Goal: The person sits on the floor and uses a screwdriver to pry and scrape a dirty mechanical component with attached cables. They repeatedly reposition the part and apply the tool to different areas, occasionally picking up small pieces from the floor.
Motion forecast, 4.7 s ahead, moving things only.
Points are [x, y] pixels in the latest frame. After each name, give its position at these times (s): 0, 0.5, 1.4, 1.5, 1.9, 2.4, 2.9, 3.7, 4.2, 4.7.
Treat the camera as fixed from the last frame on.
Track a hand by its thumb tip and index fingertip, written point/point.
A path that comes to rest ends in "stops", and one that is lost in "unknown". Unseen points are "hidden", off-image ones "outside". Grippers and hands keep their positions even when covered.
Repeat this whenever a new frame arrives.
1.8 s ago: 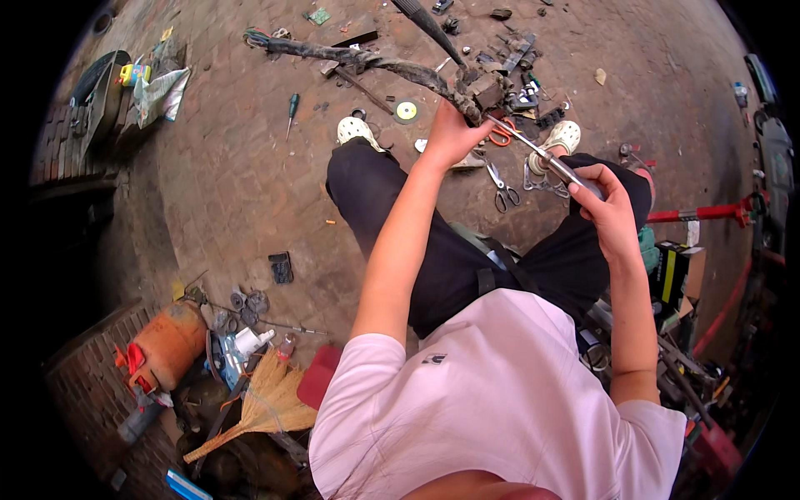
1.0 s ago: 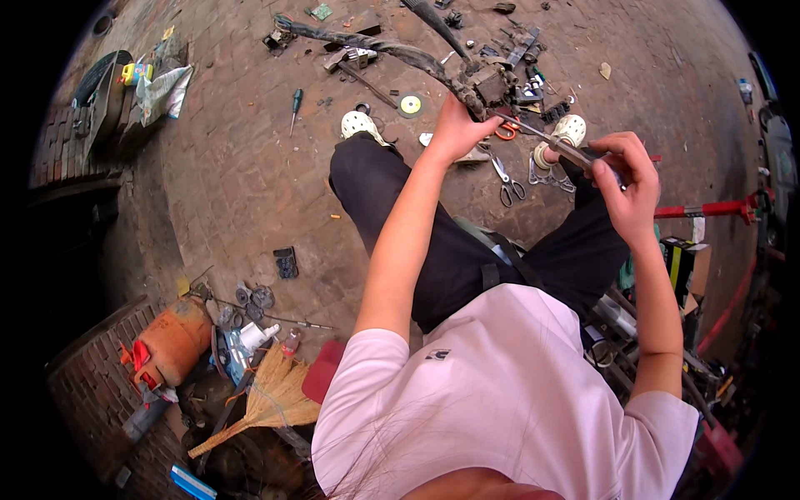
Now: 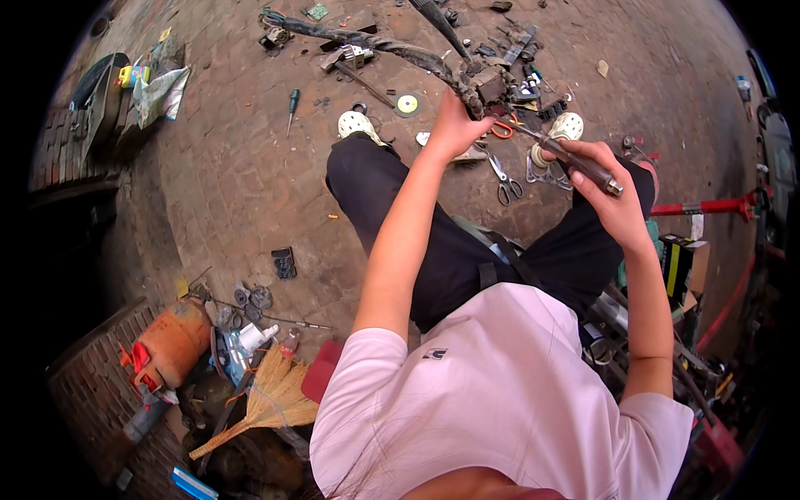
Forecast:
dirty switch assembly with lever and cable: [484, 86] [476, 81] [483, 84] [483, 84] [484, 85] [493, 92] [486, 79] [491, 84] [503, 93] [497, 87]
long dark-handled screwdriver: [556, 150] [521, 115] [505, 132] [507, 132] [509, 122] [515, 134] [528, 139] [530, 130] [553, 131] [537, 137]
small reddish flat plate: hidden hidden hidden hidden hidden hidden [509, 107] [512, 119] [514, 127] [520, 125]
left hand: [499, 118]/[487, 82] [497, 107]/[484, 84] [486, 110]/[456, 58] [488, 111]/[456, 58] [494, 112]/[490, 87] [508, 130]/[503, 96] [511, 119]/[502, 96] [505, 126]/[501, 107] [515, 141]/[513, 120] [513, 131]/[507, 110]
right hand: [579, 167]/[570, 144] [494, 106]/[496, 114] [486, 107]/[487, 116] [487, 106]/[487, 116] [489, 110]/[500, 107] [494, 134]/[509, 117] [504, 132]/[515, 119] [500, 126]/[506, 115] [526, 134]/[526, 120] [509, 135]/[510, 119]

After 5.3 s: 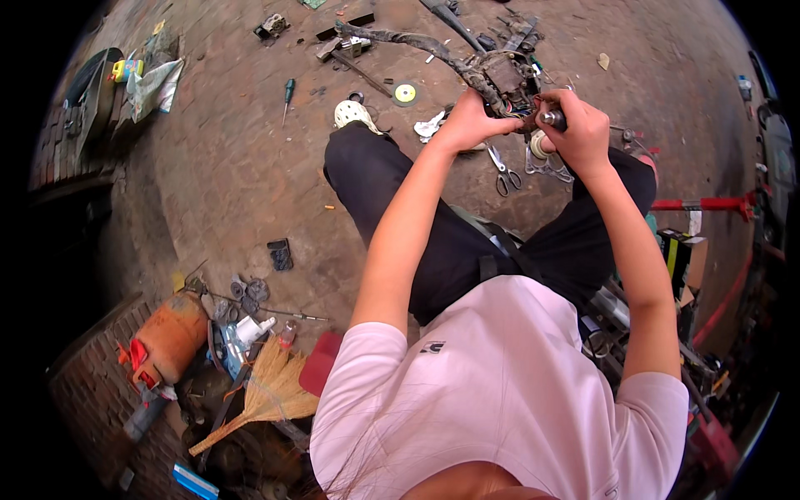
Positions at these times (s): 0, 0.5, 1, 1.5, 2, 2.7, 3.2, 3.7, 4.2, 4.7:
dirty switch assembly with lever and cable: [504, 77] [461, 64] [436, 64] [438, 130] [446, 133] [433, 175] stops
long dark-handled screwdriver: [565, 122] [572, 156] [538, 168] [532, 163] [535, 159] [539, 166] [544, 171] [555, 173] [530, 191] [535, 184]
small reddish flat plate: [531, 115] [538, 124] [541, 129] [529, 126] [519, 125] [519, 138] [517, 149] [483, 134] [503, 140] [513, 143]
left hand: [520, 125]/[513, 93] [488, 97]/[471, 73] [471, 94]/[453, 77] [444, 135]/[436, 131] [454, 130]/[447, 120] [511, 158]/[514, 149] [515, 162]/[521, 151] [463, 124]/[466, 124] [483, 135]/[486, 132] [505, 150]/[511, 144]
right hand: [538, 113]/[549, 98] [587, 117]/[583, 118] [545, 134]/[546, 135] [539, 134]/[535, 134] [531, 137]/[528, 135] [521, 160]/[519, 160] [521, 162]/[523, 164] [531, 162]/[535, 166] [522, 140]/[512, 149] [526, 139]/[521, 147]

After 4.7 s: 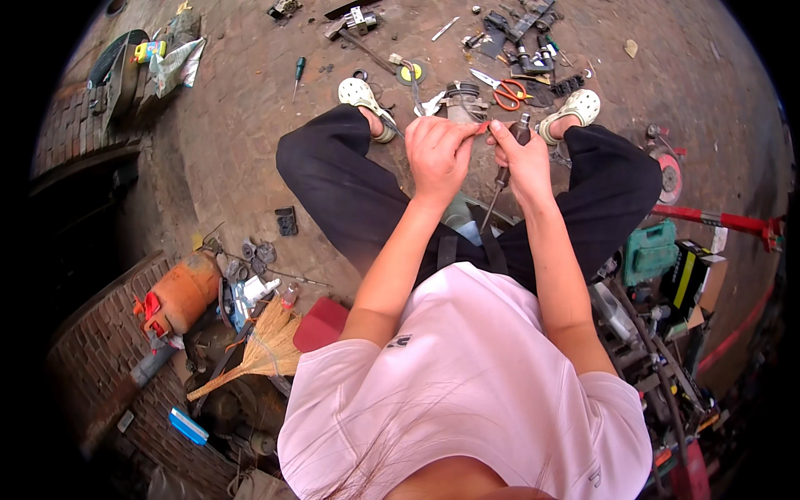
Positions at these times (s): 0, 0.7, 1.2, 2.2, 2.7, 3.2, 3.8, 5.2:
long dark-handled screwdriver: [504, 172] [516, 138] [510, 167] [508, 177] [508, 175] [508, 171] [512, 168] [521, 169]
small reddish flat plate: [479, 127] hidden hidden hidden hidden hidden hidden [471, 183]
left hand: [469, 134]/[472, 128] [479, 127]/[477, 120] [483, 126]/[485, 119] [490, 123]/[494, 109] [490, 122]/[494, 109] [489, 120]/[493, 108] [484, 121]/[490, 108] [442, 175]/[410, 176]
right hand: [495, 124]/[492, 132] [490, 125]/[494, 129] [497, 120]/[493, 131] [515, 113]/[502, 114] [517, 112]/[502, 112] [516, 112]/[505, 110] [519, 109]/[500, 121] [514, 140]/[514, 142]

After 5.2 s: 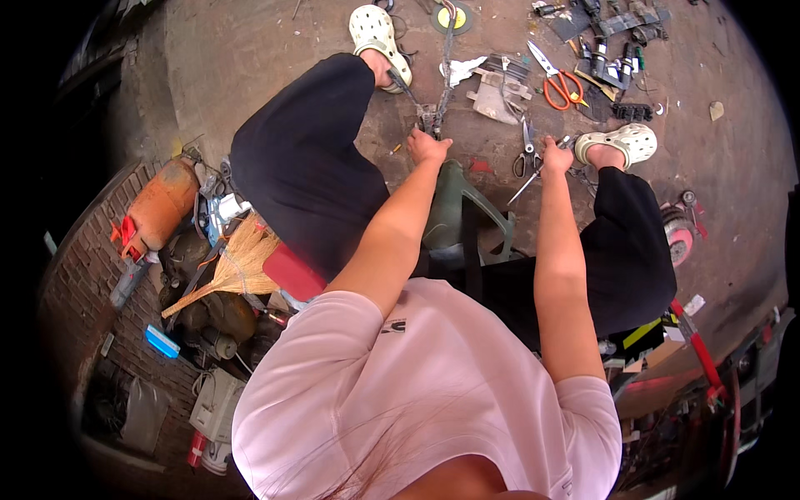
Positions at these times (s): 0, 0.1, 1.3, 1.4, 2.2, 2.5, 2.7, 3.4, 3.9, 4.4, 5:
dirty switch assembly with lever and cable: [429, 121] [427, 122] [531, 118] [537, 127] [553, 96] [514, 91] [516, 92] [506, 57] [484, 46] [485, 20] [472, 20]
long dark-handled screwdriver: [540, 169] [539, 167] [561, 208] [563, 214] [577, 382] [513, 328] [512, 312] [547, 249] [529, 223] [545, 207] [551, 235]
left hand: [451, 142]/[415, 130] [449, 137]/[410, 123] [511, 90]/[529, 70] [520, 96]/[539, 70] [563, 35]/[567, 25] [530, 20]/[535, 5] [535, 25]/[539, 9] [560, 36]/outside [549, 23]/outside outside outside
right hand: [545, 135]/[545, 137] [543, 134]/[543, 135] [566, 153]/[572, 135] [571, 163]/[577, 141] [575, 418]/[593, 406] [517, 360]/[526, 363] [517, 339]/[525, 344] [578, 311]/[573, 254] [515, 267]/[536, 229] [564, 245]/[528, 214] [561, 292]/[563, 240]

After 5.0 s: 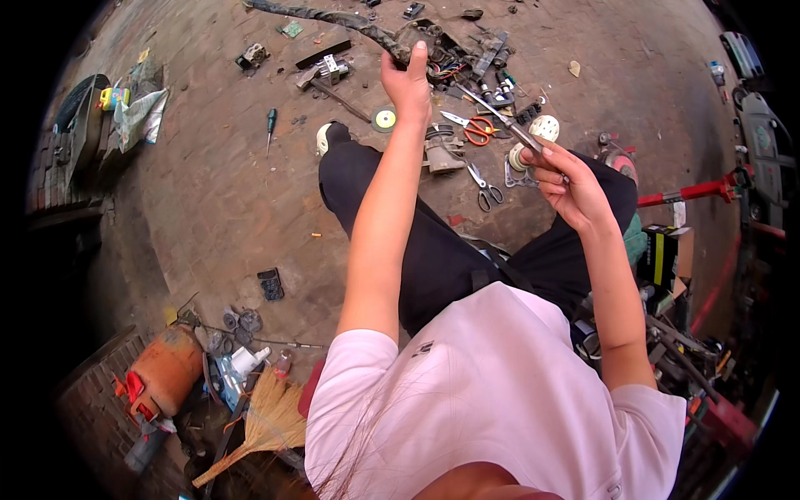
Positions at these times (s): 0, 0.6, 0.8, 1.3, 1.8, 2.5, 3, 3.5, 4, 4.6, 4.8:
long dark-handled screwdriver: [518, 132] [513, 132] [512, 132] [510, 130] [510, 132] [511, 134] [510, 133] [509, 133] [495, 125] [501, 123] [514, 121]
left hand: [422, 45]/[410, 41] [425, 41]/[412, 39] [426, 41]/[413, 39] [429, 43]/[414, 38] [432, 44]/[417, 39] [440, 43]/[422, 40] stops
right hand: [546, 149]/[526, 137] [548, 160]/[529, 142] [545, 160]/[528, 143] [541, 160]/[526, 141] [537, 162]/[523, 143] [530, 171]/[527, 143] [527, 169]/[523, 143] [540, 156]/[526, 139] [515, 158]/[509, 124] [511, 140]/[511, 115] [553, 125]/[529, 126]

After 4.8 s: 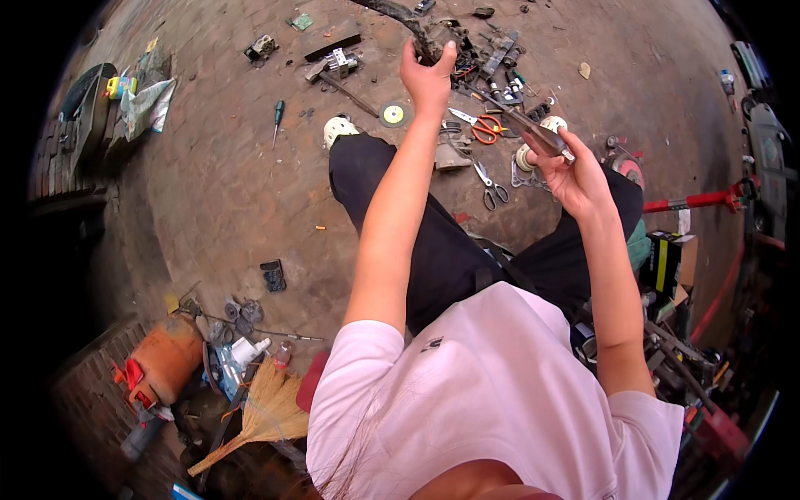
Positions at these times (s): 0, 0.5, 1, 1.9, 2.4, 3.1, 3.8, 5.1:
left hand: [451, 45]/[434, 41] [458, 46]/[440, 40] [449, 48]/[430, 44] [439, 42]/[425, 38] [438, 40]/[421, 34] [432, 38]/[419, 32] [445, 41]/[426, 34] [448, 40]/[432, 33]
right hand: [560, 128]/[537, 128] [559, 128]/[534, 130] [537, 143]/[536, 121] [543, 139]/[526, 149] [527, 149]/[532, 123] [523, 151]/[526, 144] [519, 155]/[524, 135] [529, 145]/[511, 129]

